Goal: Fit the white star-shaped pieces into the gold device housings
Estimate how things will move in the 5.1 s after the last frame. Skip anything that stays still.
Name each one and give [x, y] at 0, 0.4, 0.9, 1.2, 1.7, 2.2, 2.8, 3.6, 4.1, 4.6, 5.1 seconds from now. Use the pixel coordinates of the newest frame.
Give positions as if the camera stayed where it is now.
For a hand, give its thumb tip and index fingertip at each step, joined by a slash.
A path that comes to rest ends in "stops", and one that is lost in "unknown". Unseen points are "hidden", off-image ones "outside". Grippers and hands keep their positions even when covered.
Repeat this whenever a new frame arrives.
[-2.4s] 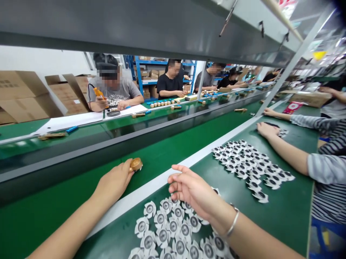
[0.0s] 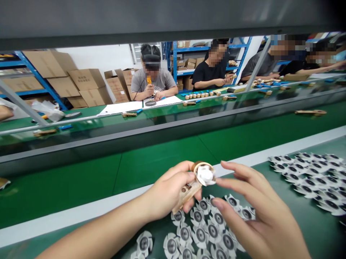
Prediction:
gold housing with white star piece: [195, 184] [198, 182] [199, 182] [200, 183] [201, 183] [210, 180] [210, 180] [216, 195] [215, 200] [209, 174] [169, 154]
left hand: [193, 174]/[202, 176] [194, 174]/[201, 177] [194, 174]/[202, 176] [194, 174]/[200, 177] [194, 175]/[201, 177] [202, 174]/[213, 183] [207, 193]/[210, 165] [217, 226]/[212, 180] [214, 232]/[211, 183] [197, 173]/[197, 171] [170, 154]/[164, 155]
right hand: [221, 197]/[220, 185] [223, 198]/[221, 183] [222, 200]/[221, 188] [221, 197]/[221, 187] [221, 197]/[220, 186] [222, 190]/[218, 182] [218, 192]/[221, 190] [228, 209]/[232, 202] [241, 212]/[231, 206] [237, 201]/[225, 195] [234, 192]/[218, 176]

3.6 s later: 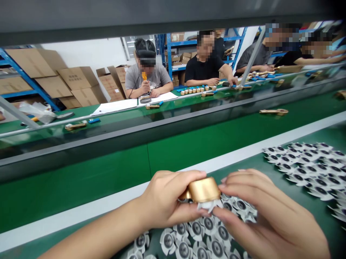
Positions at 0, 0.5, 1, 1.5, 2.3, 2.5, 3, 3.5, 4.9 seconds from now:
gold housing with white star piece: [201, 191] [200, 196] [189, 169] [162, 151] [112, 173] [88, 183] stops
gold device housing: [274, 112] [274, 112] [274, 112] [274, 112] [274, 112] [274, 112] [274, 112] [239, 119] [227, 232]
left hand: [209, 220]/[204, 175] [207, 226]/[203, 178] [189, 168]/[190, 167] [165, 151]/[159, 152] [170, 156]/[168, 146] [173, 162]/[173, 152] [172, 163]/[173, 155] [172, 163]/[173, 156] [213, 199]/[216, 212]
right hand: [219, 203]/[223, 196] [232, 205]/[222, 200] [228, 194]/[216, 189] [226, 186]/[210, 171] [260, 174]/[236, 158] [272, 172]/[263, 161] [275, 162]/[265, 157] [243, 124]/[246, 119] [278, 201]/[265, 199]

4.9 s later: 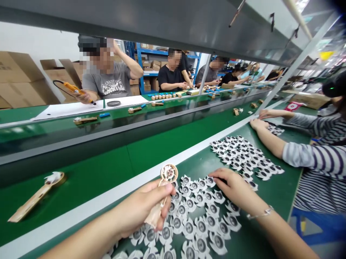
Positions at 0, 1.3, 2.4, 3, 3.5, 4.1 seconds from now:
gold device housing: [163, 190] [166, 171] [171, 181] [169, 176] [171, 177] [167, 172]
white star-shaped piece: [210, 181] [180, 185] [181, 174] [178, 185] [179, 185] [173, 176]
left hand: [171, 183]/[173, 194] [170, 183]/[168, 188] [160, 182]/[165, 172] [167, 186]/[165, 189] [157, 182]/[164, 179] [170, 184]/[167, 190]
right hand: [216, 178]/[210, 178] [185, 178]/[182, 174] [186, 178]/[183, 168] [183, 175]/[185, 168] [182, 175]/[185, 165] [183, 178]/[187, 160]

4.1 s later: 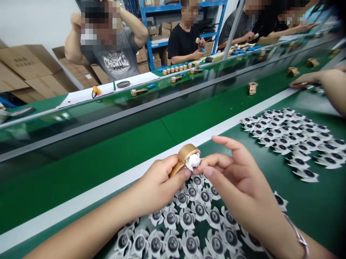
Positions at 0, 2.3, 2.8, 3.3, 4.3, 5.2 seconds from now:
gold device housing: [185, 158] [79, 164] stops
gold device housing: [252, 89] hidden hidden [146, 140] [167, 144] [179, 157]
white star-shaped piece: [193, 162] hidden hidden hidden outside outside

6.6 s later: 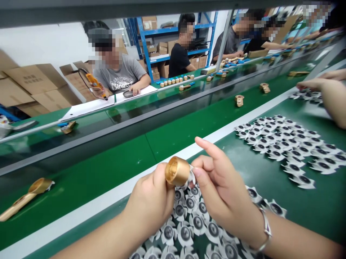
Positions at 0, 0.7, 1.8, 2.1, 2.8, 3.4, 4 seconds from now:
gold device housing: [176, 173] [170, 167] [183, 166] [152, 143] [26, 204] stops
gold device housing: [239, 101] [239, 101] [239, 101] [239, 101] [239, 101] [175, 132] [142, 156]
white star-shaped piece: [190, 178] [182, 168] [201, 167] hidden hidden hidden hidden
left hand: [165, 183]/[172, 177] [175, 178]/[175, 180] [169, 180]/[170, 176] [155, 155]/[144, 152] [153, 154]/[153, 143] [159, 147]/[167, 154] [159, 149]/[162, 152]
right hand: [198, 173]/[198, 140] [194, 178]/[189, 150] [188, 163]/[185, 142] [187, 152]/[189, 141] [214, 128]/[216, 123] [189, 143]/[187, 145] [197, 178]/[193, 185]

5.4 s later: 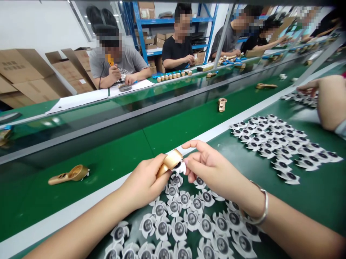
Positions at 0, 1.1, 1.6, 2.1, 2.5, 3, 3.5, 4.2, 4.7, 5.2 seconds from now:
gold device housing: [171, 161] [164, 165] [131, 144] [106, 146] [95, 158] stops
gold device housing: [222, 105] [222, 105] [222, 105] [200, 114] [166, 149] [155, 148] [143, 145] [163, 155] [168, 158] [172, 161]
white star-shaped piece: [180, 166] [177, 168] [156, 141] [137, 140] [132, 143] hidden hidden hidden hidden hidden
left hand: [169, 170]/[168, 170] [168, 173]/[168, 173] [156, 149]/[146, 157] [144, 146]/[132, 136] [141, 143]/[128, 132] [153, 145]/[161, 149] [154, 147]/[155, 149] [171, 163]/[167, 167] [170, 167]/[165, 172] [167, 169]/[165, 170]
right hand: [184, 161]/[182, 150] [188, 162]/[185, 136] [194, 138]/[189, 136] [196, 122]/[201, 121] [182, 162]/[182, 166] [176, 171]/[171, 175] [185, 172]/[171, 168] [186, 166]/[188, 164] [190, 162]/[190, 155] [189, 159]/[190, 150]

